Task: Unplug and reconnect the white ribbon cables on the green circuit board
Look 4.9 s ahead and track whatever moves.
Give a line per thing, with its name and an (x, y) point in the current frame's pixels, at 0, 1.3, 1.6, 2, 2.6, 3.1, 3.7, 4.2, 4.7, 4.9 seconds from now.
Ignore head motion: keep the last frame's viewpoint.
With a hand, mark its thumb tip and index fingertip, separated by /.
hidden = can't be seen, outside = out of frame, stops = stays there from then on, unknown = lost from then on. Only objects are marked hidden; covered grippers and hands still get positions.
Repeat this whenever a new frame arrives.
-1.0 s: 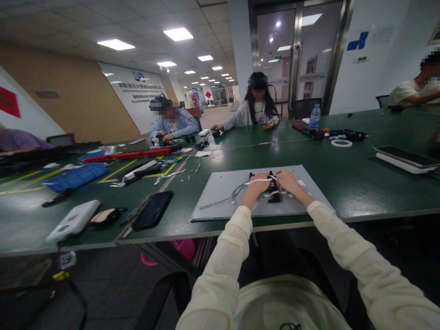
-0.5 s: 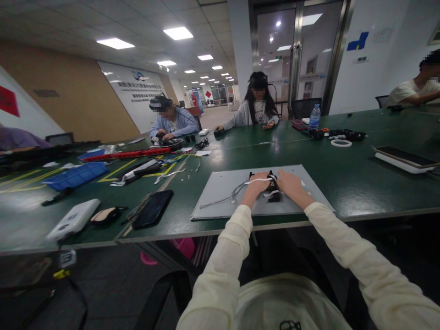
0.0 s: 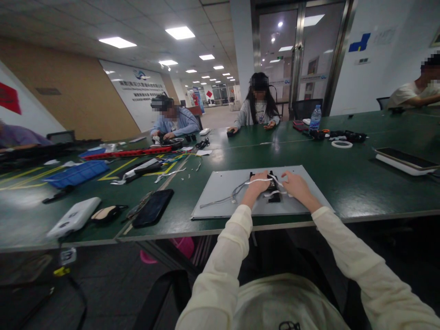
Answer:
white tape strip: (258, 181) (256, 180) (252, 186) (252, 193) (254, 198) stops
white tape strip: (276, 192) (277, 184) (277, 181) (274, 187) (275, 191) stops
left hand: (267, 178)/(268, 173) (266, 174)/(267, 166) (273, 177)/(275, 182) (272, 186)/(270, 193) (271, 190)/(271, 195) (268, 192)/(270, 187) (270, 194)/(269, 190) (265, 194)/(265, 190) (265, 194)/(264, 189) (267, 197)/(265, 189)
right hand: (285, 182)/(283, 177) (278, 182)/(279, 187) (280, 180)/(279, 183) (276, 185)/(278, 190) (277, 186)/(281, 193) (280, 187)/(278, 183) (279, 189)/(280, 183) (289, 187)/(287, 183) (270, 191)/(267, 189) (266, 199)/(264, 190)

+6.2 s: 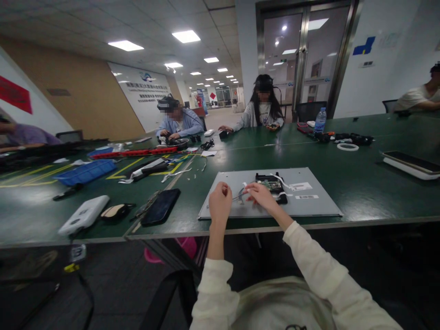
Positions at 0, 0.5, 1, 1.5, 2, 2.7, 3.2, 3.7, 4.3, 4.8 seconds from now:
white tape strip: (244, 186) (245, 185) (246, 186) (246, 188) (246, 189) (239, 180) (237, 178) (243, 180) (246, 183) (245, 186)
left hand: (228, 189)/(230, 189) (240, 184)/(244, 179) (245, 187)/(248, 184) (246, 191)/(247, 183) (244, 200)/(248, 184) (240, 202)/(248, 188) (238, 201)/(246, 187) (239, 203)/(249, 193) (242, 206)/(252, 197) (244, 207)/(252, 200)
right hand: (249, 189)/(247, 188) (250, 194)/(246, 192) (248, 195)/(245, 196) (249, 199)/(247, 201) (248, 204)/(246, 206) (243, 205)/(239, 207) (241, 203)/(237, 205) (243, 202)/(241, 204) (246, 204)/(243, 206) (246, 205)/(243, 207)

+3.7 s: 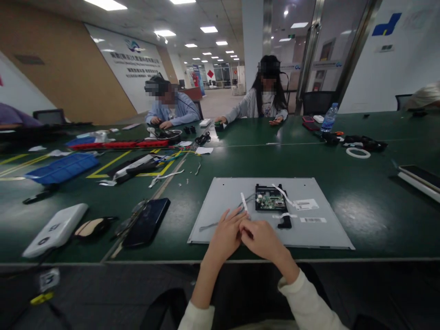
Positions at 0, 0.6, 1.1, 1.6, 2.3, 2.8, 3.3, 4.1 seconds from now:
gray flat display panel: (268, 211) (268, 211) (268, 211) (268, 211) (268, 211) (268, 211) (270, 212) (304, 192)
white tape strip: (244, 203) (248, 207) (247, 212) (247, 213) (247, 213) (247, 214) (247, 217) (247, 217)
left hand: (239, 232)/(251, 217) (243, 235)/(254, 223) (245, 237)/(254, 227) (244, 238)/(252, 229) (244, 239)/(253, 229) (244, 238)/(253, 224) (235, 227)/(238, 213) (237, 228)/(234, 213)
right hand: (245, 233)/(242, 235) (248, 237)/(245, 239) (248, 240)/(245, 242) (248, 240)/(244, 242) (248, 240)/(244, 243) (248, 240)/(244, 242) (267, 259)/(259, 231) (278, 203)/(289, 191)

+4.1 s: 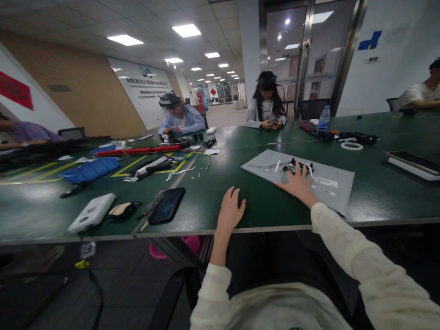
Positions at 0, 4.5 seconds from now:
gray flat display panel: (302, 179) (343, 173)
green circuit board in black frame: (298, 169) (329, 163)
right hand: (278, 182)/(288, 173) (336, 159)/(337, 158)

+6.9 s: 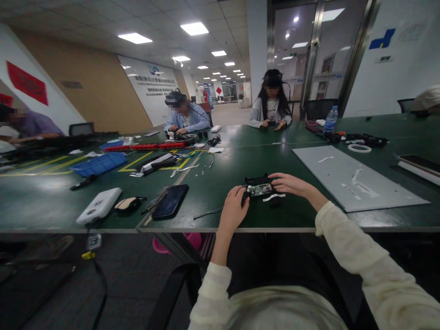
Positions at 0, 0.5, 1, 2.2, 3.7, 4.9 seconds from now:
white tape strip: (326, 159) (326, 159) (320, 154) (241, 183) (248, 184) (245, 185)
white ribbon cable: (356, 175) (356, 175) (356, 175) (356, 175) hidden (242, 190)
left hand: (247, 198)/(248, 189) (260, 178)/(260, 170) (259, 181)/(260, 178) (257, 185)/(258, 183) (259, 182)/(260, 177) (262, 183)/(261, 179)
right hand: (272, 183)/(268, 177) (320, 159)/(322, 157) (324, 149)/(326, 149) (249, 183)/(248, 176) (323, 153)/(320, 152) (251, 190)/(251, 180)

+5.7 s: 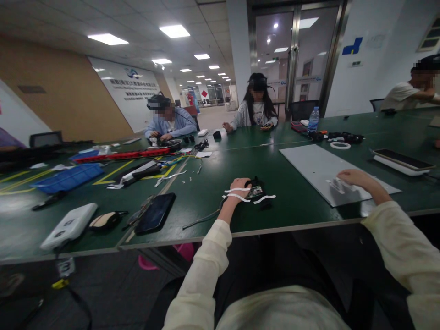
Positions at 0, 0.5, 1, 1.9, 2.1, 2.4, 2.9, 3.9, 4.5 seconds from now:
gray flat display panel: (331, 172) (331, 172) (331, 172) (331, 172) (331, 172) (331, 172) (319, 173) (270, 187) (260, 194)
green circuit board in black frame: (254, 190) (254, 190) (253, 190) (253, 190) (253, 190) (253, 191) (254, 184) (248, 173) (258, 182)
white tape strip: (238, 190) (238, 189) (237, 190) (234, 193) (234, 193) (234, 194) (234, 192) (224, 182) (237, 184)
white ribbon cable: (236, 197) (237, 196) (236, 197) (231, 200) (231, 200) (231, 200) (231, 199) (222, 191) (235, 192)
white tape strip: (265, 197) (265, 197) (265, 197) (265, 197) (265, 197) (265, 199) (266, 192) (261, 184) (269, 190)
left hand: (249, 185)/(250, 181) (250, 185)/(251, 180) (249, 185)/(250, 181) (258, 196)/(250, 181) (258, 196)/(250, 181) (258, 198)/(251, 181) (259, 193)/(251, 175) (251, 183)/(245, 163) (261, 190)/(254, 172)
right hand: (339, 177)/(339, 179) (341, 179)/(342, 181) (317, 179)/(314, 177) (300, 175)/(303, 172) (300, 175)/(303, 172) (298, 176)/(302, 171) (293, 183)/(294, 175) (283, 214)/(266, 207) (296, 191)/(287, 187)

